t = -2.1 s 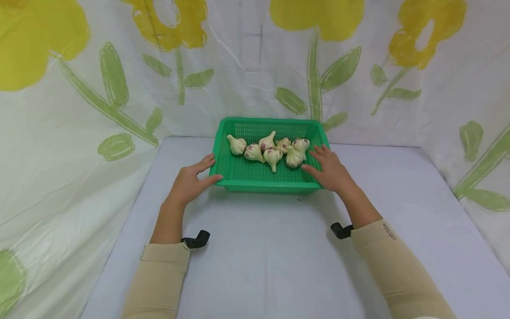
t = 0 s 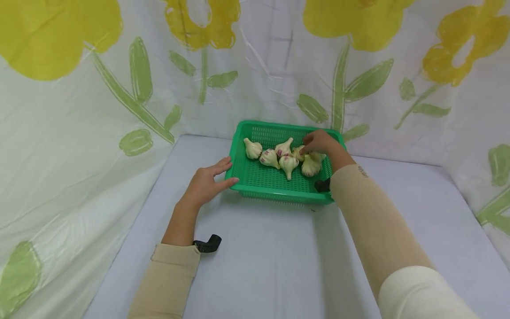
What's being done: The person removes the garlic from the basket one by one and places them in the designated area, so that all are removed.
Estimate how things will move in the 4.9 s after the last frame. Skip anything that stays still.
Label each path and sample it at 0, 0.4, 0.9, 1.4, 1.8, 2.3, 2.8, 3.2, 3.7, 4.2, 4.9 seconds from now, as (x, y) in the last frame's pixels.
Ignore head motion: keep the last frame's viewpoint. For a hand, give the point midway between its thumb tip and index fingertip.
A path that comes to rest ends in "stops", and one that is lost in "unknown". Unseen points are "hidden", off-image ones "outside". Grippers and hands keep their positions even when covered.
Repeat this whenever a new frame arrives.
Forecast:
cream-white garlic bulb: (298, 153) (298, 153) (297, 156) (296, 156) (296, 157) (296, 155) (292, 151) (292, 145) (296, 134) (308, 127) (342, 135)
right hand: (298, 146) (294, 152) (293, 153) (290, 154) (290, 156) (291, 154) (286, 150) (286, 145) (290, 133) (302, 125) (338, 132)

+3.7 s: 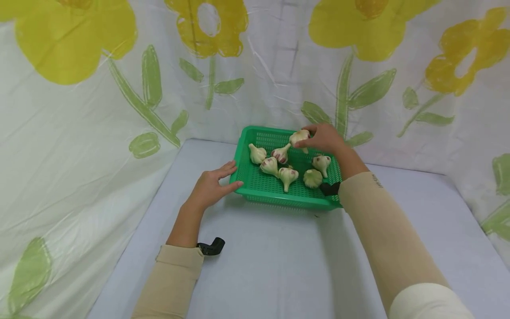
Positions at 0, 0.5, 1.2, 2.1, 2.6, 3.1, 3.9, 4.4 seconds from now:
cream-white garlic bulb: (300, 139) (312, 132) (347, 141) (392, 174) (398, 180) (395, 185) (399, 196) (399, 198)
right hand: (294, 138) (306, 131) (342, 138) (385, 171) (392, 177) (390, 182) (396, 193) (395, 196)

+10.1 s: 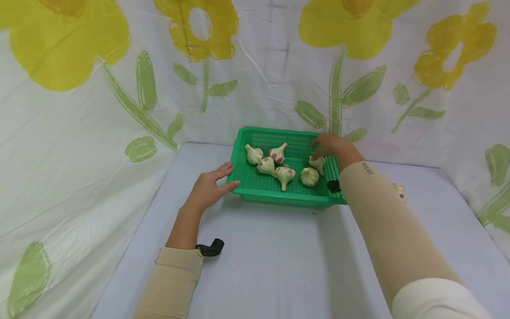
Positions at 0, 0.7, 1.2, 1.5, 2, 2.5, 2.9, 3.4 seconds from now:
purple-streaked garlic bulb: (317, 161) (313, 160) (311, 161) (310, 161) (309, 161) (308, 154) (314, 143) (334, 136)
right hand: (308, 154) (309, 158) (308, 160) (306, 160) (305, 160) (305, 151) (311, 140) (330, 133)

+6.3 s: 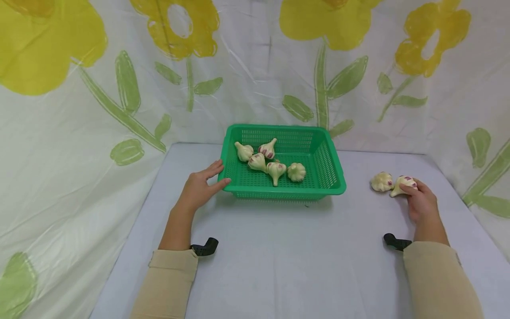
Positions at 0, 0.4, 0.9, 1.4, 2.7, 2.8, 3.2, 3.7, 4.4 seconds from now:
right hand: (401, 179) (402, 181) (402, 181) (402, 181) (403, 181) (403, 181) (404, 180) (404, 179) (409, 158)

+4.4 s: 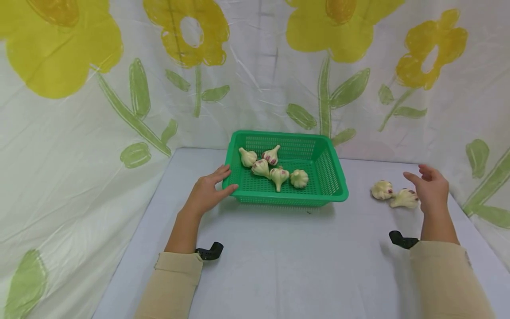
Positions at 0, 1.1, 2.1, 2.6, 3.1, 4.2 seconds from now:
right hand: (410, 166) (347, 147) (309, 153) (301, 159) (298, 165) (294, 175)

